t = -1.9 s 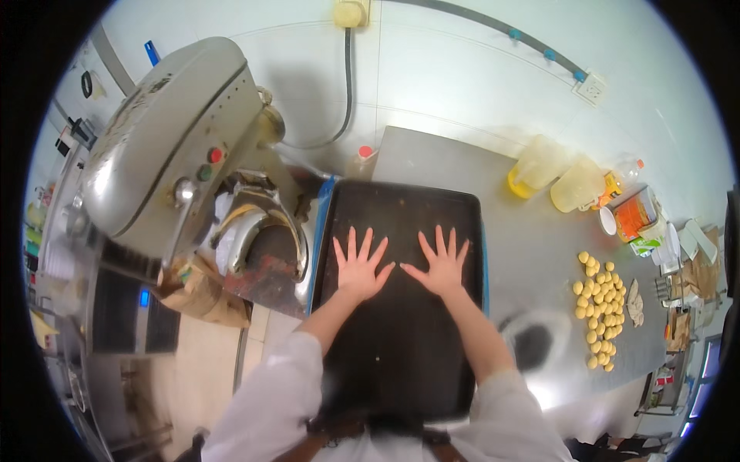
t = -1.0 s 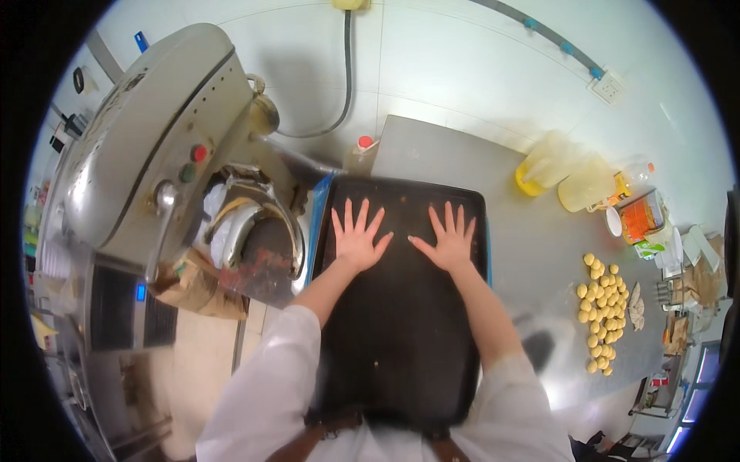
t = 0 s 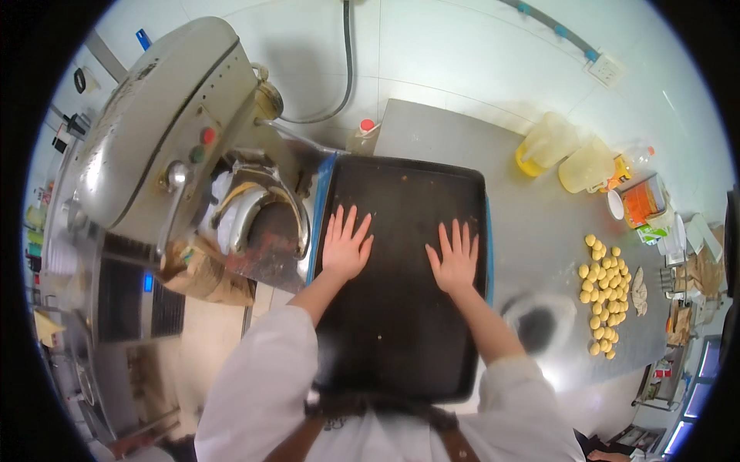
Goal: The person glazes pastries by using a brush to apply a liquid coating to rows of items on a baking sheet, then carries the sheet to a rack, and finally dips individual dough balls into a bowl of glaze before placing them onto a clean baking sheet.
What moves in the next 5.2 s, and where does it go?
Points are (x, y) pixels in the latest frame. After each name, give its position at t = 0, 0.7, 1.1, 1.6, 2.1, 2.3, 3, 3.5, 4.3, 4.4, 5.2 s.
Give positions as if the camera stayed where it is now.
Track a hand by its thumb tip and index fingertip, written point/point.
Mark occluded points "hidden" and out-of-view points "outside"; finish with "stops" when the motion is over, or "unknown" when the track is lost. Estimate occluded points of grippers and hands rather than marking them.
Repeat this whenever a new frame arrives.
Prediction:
left hand: (370, 239)/(369, 215) (391, 270)/(387, 247) (365, 281)/(362, 258) (388, 307)/(387, 283) (359, 312)/(359, 290) (369, 323)/(365, 302) (362, 337)/(361, 315) (355, 341)/(354, 318) (366, 335)/(361, 311) (371, 315)/(367, 289) (376, 298)/(377, 275)
right hand: (430, 252)/(444, 229) (410, 267)/(424, 244) (425, 282)/(440, 257) (399, 304)/(414, 280) (428, 324)/(439, 298) (416, 329)/(430, 305) unknown

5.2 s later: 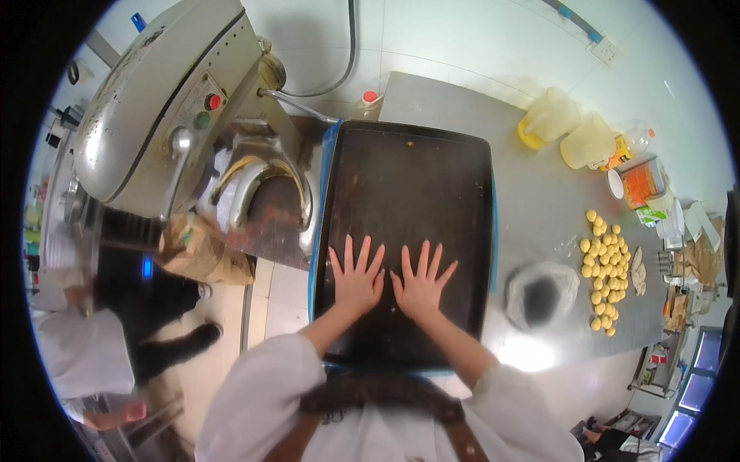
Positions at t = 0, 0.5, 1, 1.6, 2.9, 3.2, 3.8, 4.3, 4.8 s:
left hand: (381, 265)/(382, 241) (384, 231)/(378, 202) (384, 196)/(379, 170) (386, 175)/(375, 149) (382, 200)/(376, 178) (404, 216)/(400, 194) (378, 224)/(374, 201) (399, 248)/(394, 225) (371, 256)/(369, 233)
right hand: (394, 269)/(407, 243) (415, 242)/(435, 206) (422, 208)/(442, 176) (431, 183)/(451, 154) (427, 206)/(438, 185) (409, 214)/(420, 192) (432, 229)/(445, 207) (411, 244)/(424, 222) (430, 257)/(444, 235)

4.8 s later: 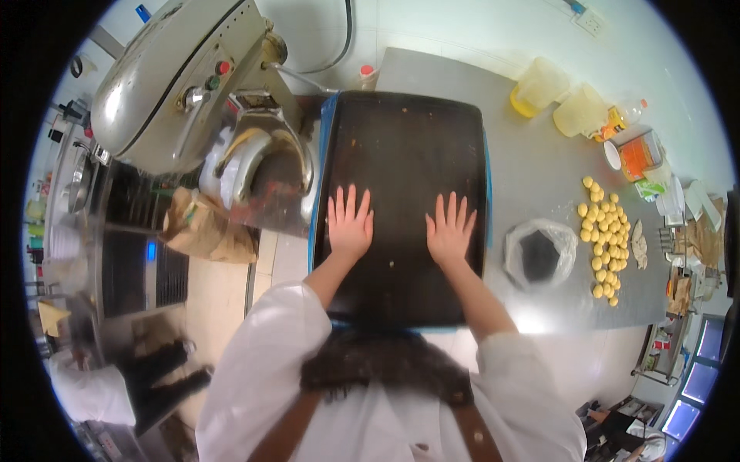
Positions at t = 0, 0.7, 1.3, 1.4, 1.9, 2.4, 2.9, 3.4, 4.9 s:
left hand: (371, 217)/(368, 195) (362, 251)/(359, 229) (372, 255)/(368, 232) (371, 254)/(366, 232) (388, 107)/(379, 78) (388, 113)/(380, 91) (397, 123)/(393, 105) (395, 156)/(389, 133) (316, 300)/(304, 310)
right hand: (429, 218)/(442, 197) (427, 259)/(436, 236) (414, 267)/(424, 243) (414, 264)/(424, 241) (437, 112)/(463, 86) (432, 119)/(453, 100) (412, 122)/(420, 103) (416, 154)/(430, 131) (473, 315)/(481, 323)

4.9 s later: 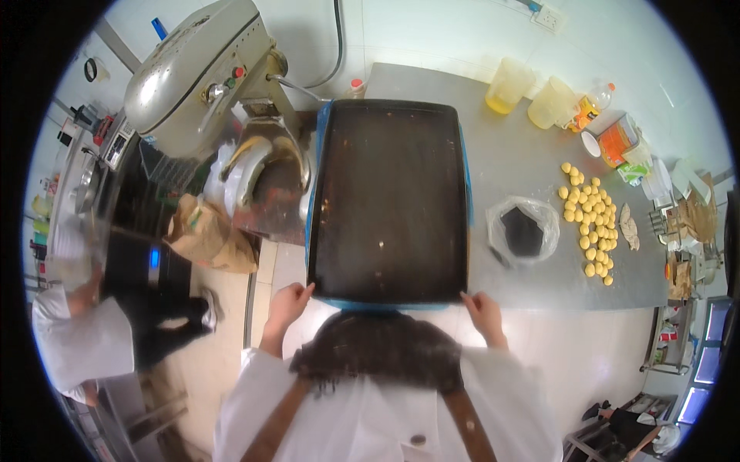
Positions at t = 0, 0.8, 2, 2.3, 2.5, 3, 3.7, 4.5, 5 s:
empty black baking tray: (391, 196) (389, 186) (397, 122) (392, 178) (390, 195) (389, 198) (394, 202) stops
left hand: (311, 283)/(300, 295) (284, 264)/(281, 281) (225, 104)/(284, 120) (279, 239)/(284, 235) (307, 275)/(305, 274) (340, 216)/(331, 195) (379, 144)/(372, 124) (383, 161)/(383, 121) (383, 162)/(377, 123)
right hand: (464, 294)/(473, 304) (492, 270)/(492, 287) (571, 130)/(569, 164) (507, 260)/(506, 275) (472, 290)/(476, 304) (438, 214)/(452, 210) (396, 147)/(411, 121) (386, 142)/(392, 123) (386, 143)/(396, 124)

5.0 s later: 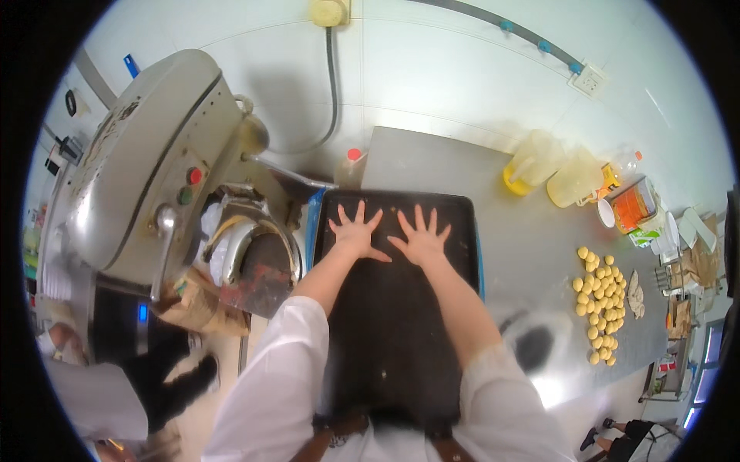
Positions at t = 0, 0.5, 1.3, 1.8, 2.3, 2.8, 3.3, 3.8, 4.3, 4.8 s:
empty black baking tray: (395, 303) (394, 304) (393, 300) (395, 299) (393, 300) (392, 306) (396, 328) (431, 269) (429, 312) (225, 440)
left hand: (386, 265)/(380, 211) (379, 265)/(370, 214) (368, 268)/(362, 221) (389, 290)/(389, 239) (371, 292)/(363, 248) (317, 395)/(304, 400) (296, 401)/(289, 407) (148, 296)/(192, 311) (196, 347)/(272, 318) unknown
right hand: (390, 239)/(402, 212) (405, 245)/(424, 213) (417, 258)/(433, 226) (401, 265)/(410, 236) (413, 275)/(428, 249) (464, 398)/(474, 403) (488, 400)/(491, 406) (661, 299)/(607, 290) (618, 332)/(564, 307) (596, 459)/(597, 416)

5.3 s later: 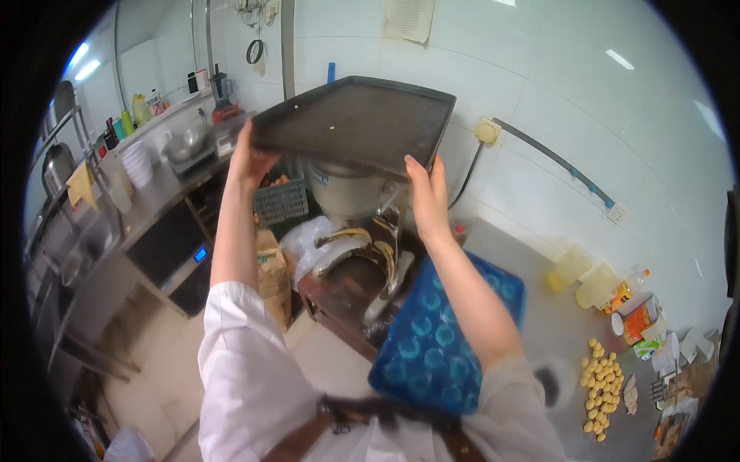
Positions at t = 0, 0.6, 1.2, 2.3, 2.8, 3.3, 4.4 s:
blue plastic sheet: (442, 333) (442, 333) (487, 316) (293, 345) (303, 345) (304, 338) (352, 378)
wooden rolling pin: hidden hidden hidden (492, 380) (495, 382) (506, 384) (535, 318)
left hand: (248, 121)/(265, 125) (377, 373)/(357, 370) (476, 345)/(473, 346) (287, 308)/(278, 304) (291, 305)/(284, 305) (296, 303)/(288, 305) (386, 346)/(382, 337)
right hand: (410, 161)/(422, 143) (495, 302)/(478, 306) (519, 347)/(517, 332) (495, 396)/(501, 393) (492, 398)/(498, 395) (500, 396)/(511, 394) (533, 317)/(527, 308)

